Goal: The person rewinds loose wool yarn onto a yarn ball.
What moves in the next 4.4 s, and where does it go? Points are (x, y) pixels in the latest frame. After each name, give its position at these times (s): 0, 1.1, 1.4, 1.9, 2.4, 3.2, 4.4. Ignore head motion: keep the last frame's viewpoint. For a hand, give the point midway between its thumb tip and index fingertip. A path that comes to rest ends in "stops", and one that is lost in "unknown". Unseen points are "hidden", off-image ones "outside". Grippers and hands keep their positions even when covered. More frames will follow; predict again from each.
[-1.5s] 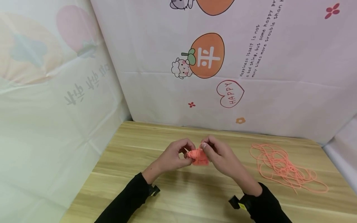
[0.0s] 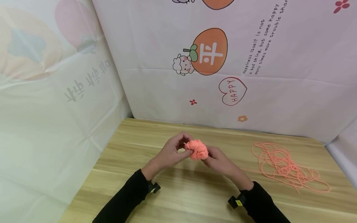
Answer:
coral yarn ball: (197, 150) (194, 148) (194, 150) (197, 156) (200, 161) (198, 154) (192, 145)
loose coral yarn: (286, 167) (282, 166) (277, 166) (273, 167) stops
left hand: (196, 148) (193, 146) (195, 149) (198, 154) (199, 158) (196, 152) (192, 143)
right hand: (201, 154) (204, 162) (203, 160) (202, 152) (205, 144) (202, 151) (204, 168)

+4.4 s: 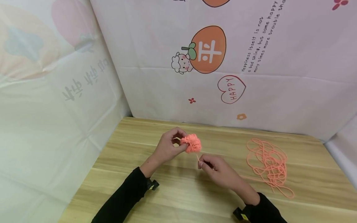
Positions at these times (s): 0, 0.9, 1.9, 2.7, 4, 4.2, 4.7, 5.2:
coral yarn ball: (191, 143) (192, 147) (198, 161) (195, 154) (194, 146) (194, 146) (197, 146) (198, 151)
left hand: (191, 141) (192, 146) (196, 157) (193, 151) (192, 144) (193, 144) (194, 145) (200, 153)
right hand: (203, 166) (205, 168) (204, 142) (199, 151) (205, 147) (197, 147) (199, 148) (200, 145)

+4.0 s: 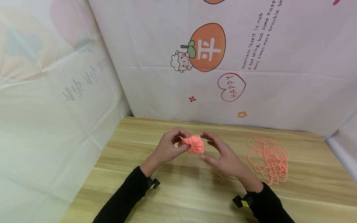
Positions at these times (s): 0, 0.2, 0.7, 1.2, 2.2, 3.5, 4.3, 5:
left hand: (193, 142) (193, 143) (195, 143) (201, 152) (195, 145) (192, 139) (193, 137) (197, 144)
right hand: (205, 145) (198, 146) (200, 147) (200, 143) (208, 152) (197, 157) (196, 157) (201, 147)

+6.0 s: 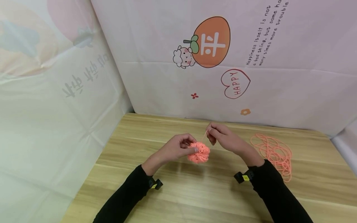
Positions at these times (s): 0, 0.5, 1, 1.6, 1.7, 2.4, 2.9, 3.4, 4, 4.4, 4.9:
coral yarn ball: (199, 153) (197, 151) (195, 149) (193, 144) (193, 144) (193, 142) (194, 142) (196, 146) (198, 151) (198, 153) (196, 151)
loose coral yarn: (276, 155) (275, 156) (271, 156) (269, 158) (269, 158) (268, 159) (268, 159) (268, 158) (269, 156) stops
left hand: (201, 148) (199, 147) (198, 145) (195, 140) (194, 140) (194, 138) (195, 137) (197, 141) (199, 145) stops
right hand: (212, 133) (213, 134) (211, 146) (207, 169) (205, 173) (198, 182) (198, 167) (198, 149) (205, 137) (206, 134) (208, 138)

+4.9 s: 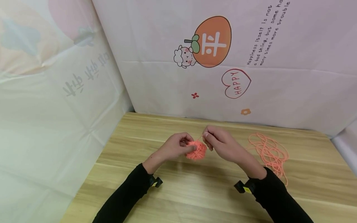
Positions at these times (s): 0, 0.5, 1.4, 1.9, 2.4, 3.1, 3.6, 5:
coral yarn ball: (196, 151) (195, 147) (196, 138) (199, 143) (202, 158) (200, 165) (197, 161) (194, 138)
left hand: (198, 146) (197, 143) (196, 134) (199, 139) (204, 152) (202, 160) (199, 156) (194, 134)
right hand: (209, 138) (208, 154) (201, 165) (201, 163) (203, 153) (209, 142) (211, 142) (198, 178)

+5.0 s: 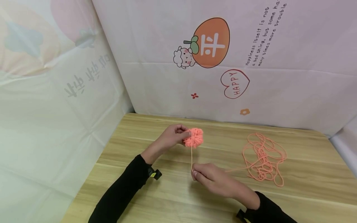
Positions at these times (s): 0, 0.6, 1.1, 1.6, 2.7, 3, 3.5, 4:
coral yarn ball: (194, 138) (196, 136) (202, 147) (203, 159) (200, 157) (198, 153) (195, 146) (194, 140)
left hand: (194, 134) (196, 132) (202, 141) (205, 152) (201, 152) (200, 148) (197, 141) (195, 136)
right hand: (197, 176) (195, 174) (199, 157) (208, 145) (216, 138) (213, 144) (207, 155) (201, 167)

